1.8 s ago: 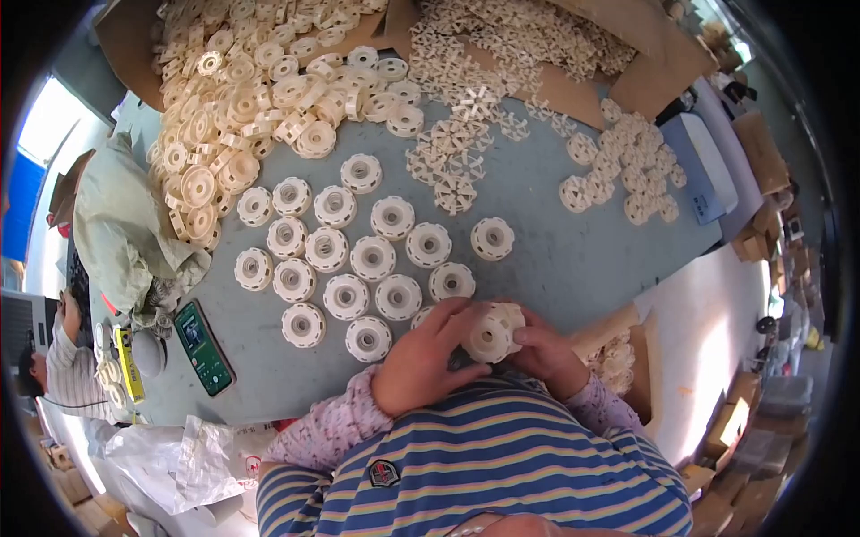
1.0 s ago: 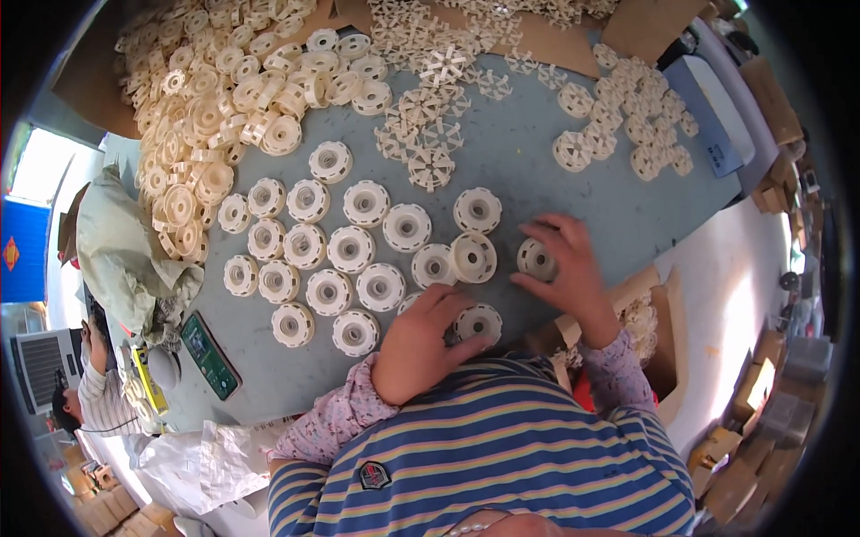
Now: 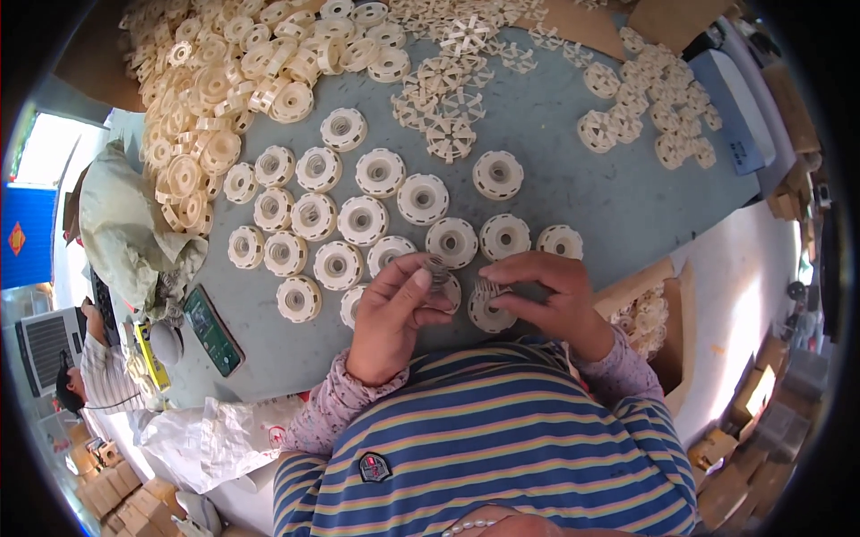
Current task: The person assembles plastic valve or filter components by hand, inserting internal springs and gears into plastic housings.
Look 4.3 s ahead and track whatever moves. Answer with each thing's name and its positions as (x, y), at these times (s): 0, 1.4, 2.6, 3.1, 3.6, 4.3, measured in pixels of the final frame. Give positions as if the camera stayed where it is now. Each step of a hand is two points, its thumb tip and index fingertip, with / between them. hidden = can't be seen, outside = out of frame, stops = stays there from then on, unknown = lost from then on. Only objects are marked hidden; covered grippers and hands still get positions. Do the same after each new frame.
bunch of metal springs: (450, 281) (446, 279) (467, 314) (481, 322) (481, 356) (405, 350)
left hand: (427, 284)/(437, 262) (441, 288)/(449, 263) (472, 320)/(482, 297) (468, 314)/(474, 322) (472, 338)/(479, 357) (422, 356)/(427, 345)
right hand: (492, 301)/(488, 272) (503, 324)/(502, 293) (505, 322)/(506, 292) (492, 334)/(493, 320) (522, 313)/(520, 290) (507, 334)/(516, 276)

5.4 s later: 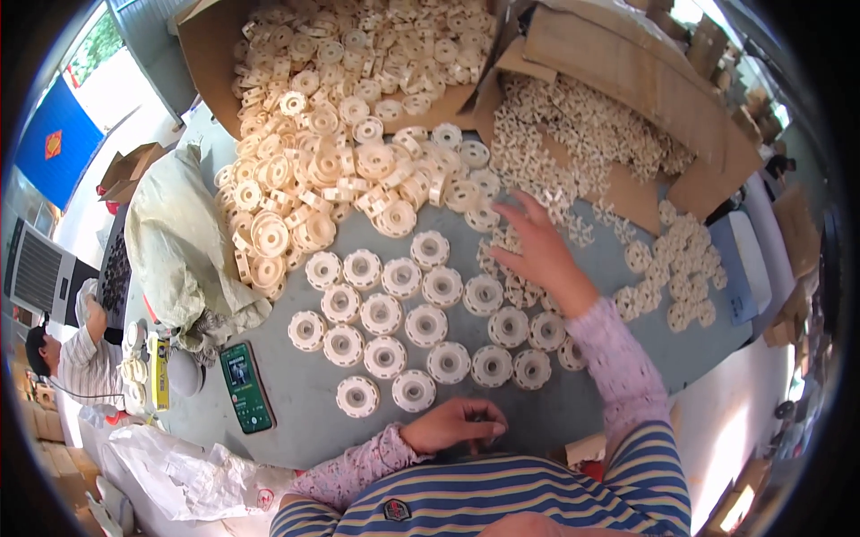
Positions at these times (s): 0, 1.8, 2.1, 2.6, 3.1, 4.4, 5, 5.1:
round white plastic housing: hidden (505, 405) (486, 406) stops
round white plastic housing: hidden (532, 447) (545, 448) (534, 426) (532, 421) stops
bunch of metal springs: (477, 419) (407, 438) (426, 436) (461, 430) (467, 433) (473, 459) (431, 440) (431, 439)
left hand: (499, 429)/(504, 429) (436, 441)/(439, 421) (424, 463)/(431, 432) (460, 436)/(469, 416) (474, 441)/(483, 421) (468, 455)/(478, 453) (434, 460)/(437, 443) (435, 462)/(437, 442)
right hand: (493, 253)/(495, 207) (511, 411)/(493, 404) (512, 426)/(502, 411) (502, 430)/(507, 408) (524, 438)/(527, 421) (504, 429)/(507, 415) (525, 419)/(533, 398) (531, 421)/(541, 394)

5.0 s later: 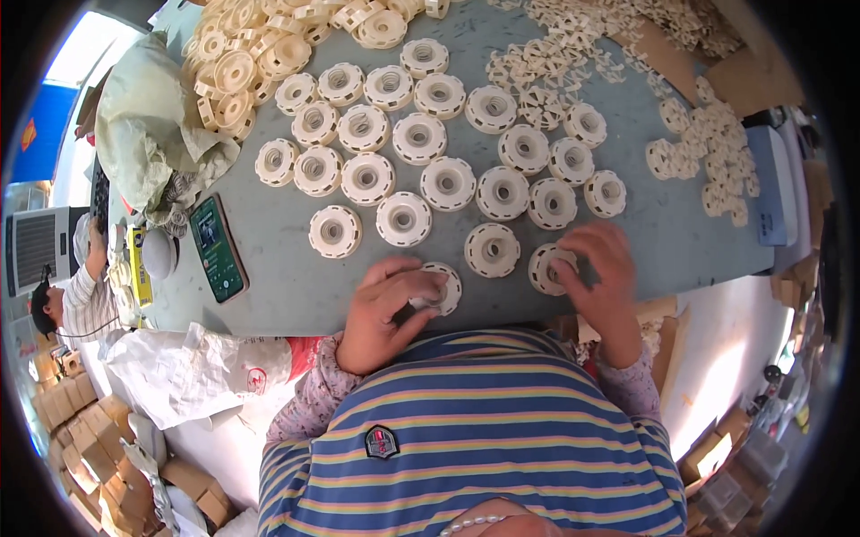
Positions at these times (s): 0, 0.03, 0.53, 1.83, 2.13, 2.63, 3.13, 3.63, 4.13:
round white plastic housing: (605, 193) (605, 193) (605, 193) (614, 192) (606, 210) (592, 270) (594, 262) stops
round white plastic housing: (437, 289) (436, 288) (418, 247) (397, 228) stops
round white plastic housing: (551, 268) (550, 267) (523, 246) (506, 236) stops
spoked plastic gear: hidden hidden hidden (660, 105) (626, 108) (624, 220) (629, 231) (611, 266) (602, 274)
left hand: (431, 319)/(434, 295) (432, 321)/(434, 294) (444, 278)/(417, 200) (592, 237)/(608, 199) (588, 233)/(606, 197) (562, 305)/(581, 245) (566, 296)/(583, 239) (571, 280)/(591, 248) (571, 277)/(588, 240)
right hand: (544, 273)/(554, 245) (550, 276)/(563, 242) (480, 268)/(522, 185) (659, 124)/(670, 103) (622, 131)/(622, 116) (638, 225)/(650, 206) (623, 259)/(637, 214) (609, 297)/(623, 247) (602, 303)/(616, 253)

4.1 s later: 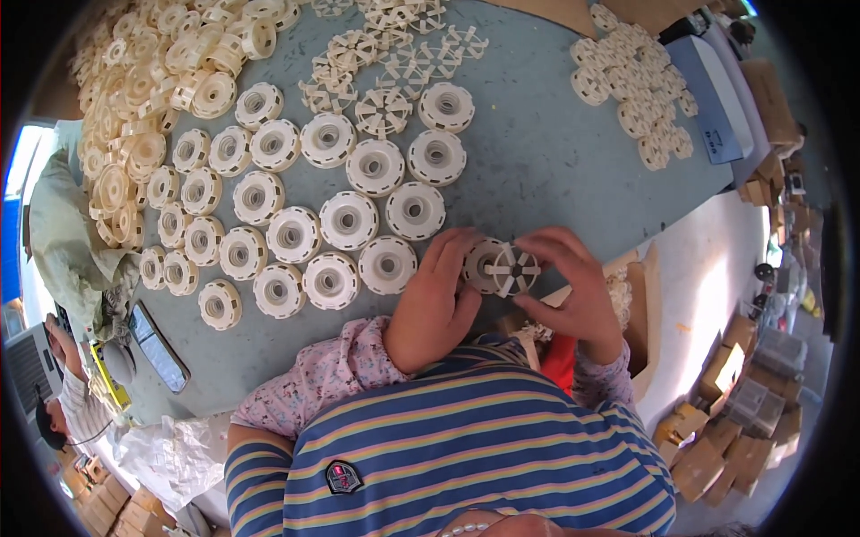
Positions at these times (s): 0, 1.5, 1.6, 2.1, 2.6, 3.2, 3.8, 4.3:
round white plastic housing: (415, 211) (415, 211) (415, 211) (402, 197) (326, 135) stops
round white plastic housing: (437, 156) (437, 156) (437, 156) (437, 156) (411, 160) (376, 157) stops
round white plastic housing: (387, 264) (387, 264) (387, 264) (377, 255) (312, 218) stops
round white plastic housing: (446, 107) (446, 107) (483, 127) (502, 145) (469, 160) (470, 159) (447, 260) (448, 263)
spoked plastic gear: hidden hidden hidden hidden hidden (529, 101) (535, 132) (511, 224)
left hand: (476, 283)/(482, 239) (486, 290)/(486, 245) (486, 289)/(485, 244) (479, 279)/(476, 229) (434, 220)/(426, 165) (437, 193)/(433, 143) (452, 292)/(449, 230) (447, 299)/(456, 238)
right hand: (521, 300)/(521, 243) (440, 64)/(415, 36) (460, 70)/(436, 41) (467, 82)/(446, 47) (487, 181)/(485, 152) (538, 37)/(553, 26) (534, 144)/(532, 126) (528, 223)/(530, 201)

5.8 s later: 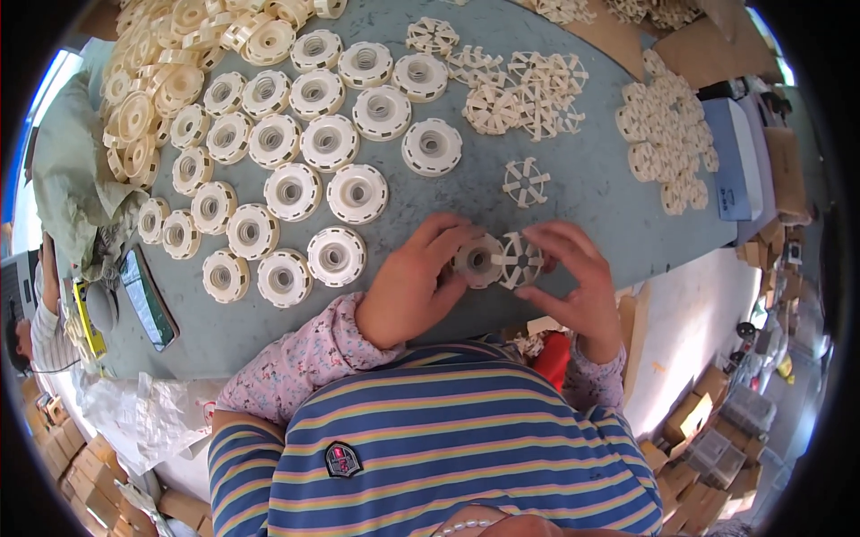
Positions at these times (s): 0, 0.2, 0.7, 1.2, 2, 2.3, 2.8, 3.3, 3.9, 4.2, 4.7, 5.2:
round white plastic housing: (431, 146) (431, 146) (431, 146) (456, 223) (456, 236) (454, 235) (537, 195) (550, 105) (561, 153) stops
round white plastic housing: (357, 193) (357, 193) (357, 193) (357, 193) (357, 193) (357, 193) (357, 193) (383, 202) (432, 227) (452, 245) (454, 244) (446, 243)
round white plastic housing: (477, 260) (474, 260) (525, 253) (622, 153) stops
spoked plastic gear: (517, 259) (481, 260) (526, 250) hidden hidden hidden hidden hidden hidden hidden hidden hidden
spoked plastic gear: (525, 181) (525, 181) (525, 181) (525, 223) (508, 223) (461, 232) (537, 193) (548, 173) (561, 150) stops
spoked plastic gear: hidden hidden hidden hidden hidden hidden hidden hidden (546, 217) (516, 229) (512, 227) (488, 246)
left hand: (467, 279)/(481, 233) (458, 279)/(471, 229) (465, 270)/(474, 222) (444, 257)/(457, 203) (453, 260)/(449, 212) (441, 244)/(447, 203) (450, 264)/(448, 206) (382, 242)/(390, 183) (438, 268)/(444, 205) (445, 282)/(455, 213) (445, 267)/(459, 230) (438, 266)/(443, 215)
right hand: (518, 293)/(525, 234) (492, 294)/(488, 237) (529, 285)/(532, 233) (529, 234)/(528, 211) (514, 255)/(514, 197) (466, 269)/(467, 214) (541, 221)/(560, 176) (512, 146)/(513, 116) (552, 185)/(550, 168) (523, 250)/(530, 203) (515, 257)/(523, 203) (491, 279)/(498, 219)

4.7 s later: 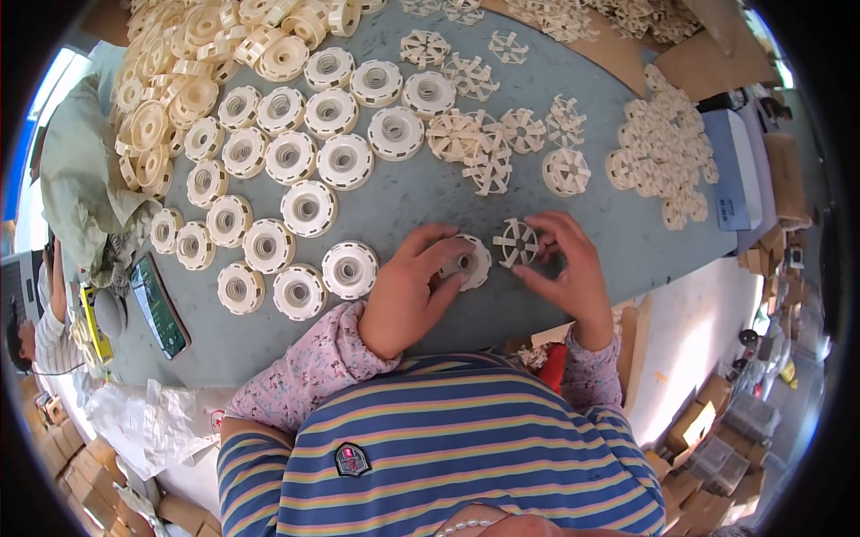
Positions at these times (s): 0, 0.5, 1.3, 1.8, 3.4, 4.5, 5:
round white plastic housing: (349, 268) (349, 268) (349, 268) (369, 266) (441, 271) (436, 275) (576, 233)
round white plastic housing: (465, 262) (459, 262) (573, 226) (609, 221) (609, 221) (609, 221) hidden
spoked plastic gear: (517, 243) (493, 262) (573, 225) hidden hidden (603, 220) hidden
spoked plastic gear: (566, 121) (566, 121) (566, 121) (564, 112) (544, 195) (439, 273) (575, 231)
left hand: (454, 282)/(467, 247) (447, 281)/(452, 233) (422, 296)/(419, 232) (374, 302)/(377, 245) (437, 307)/(441, 237) (425, 292)/(427, 232) (318, 332)/(277, 289)
right hand: (520, 272)/(528, 220) (498, 294)/(505, 237) (559, 232)/(577, 192) (561, 134)/(562, 98) (531, 216)/(561, 178) (454, 304)/(445, 251) (569, 266)/(580, 220)

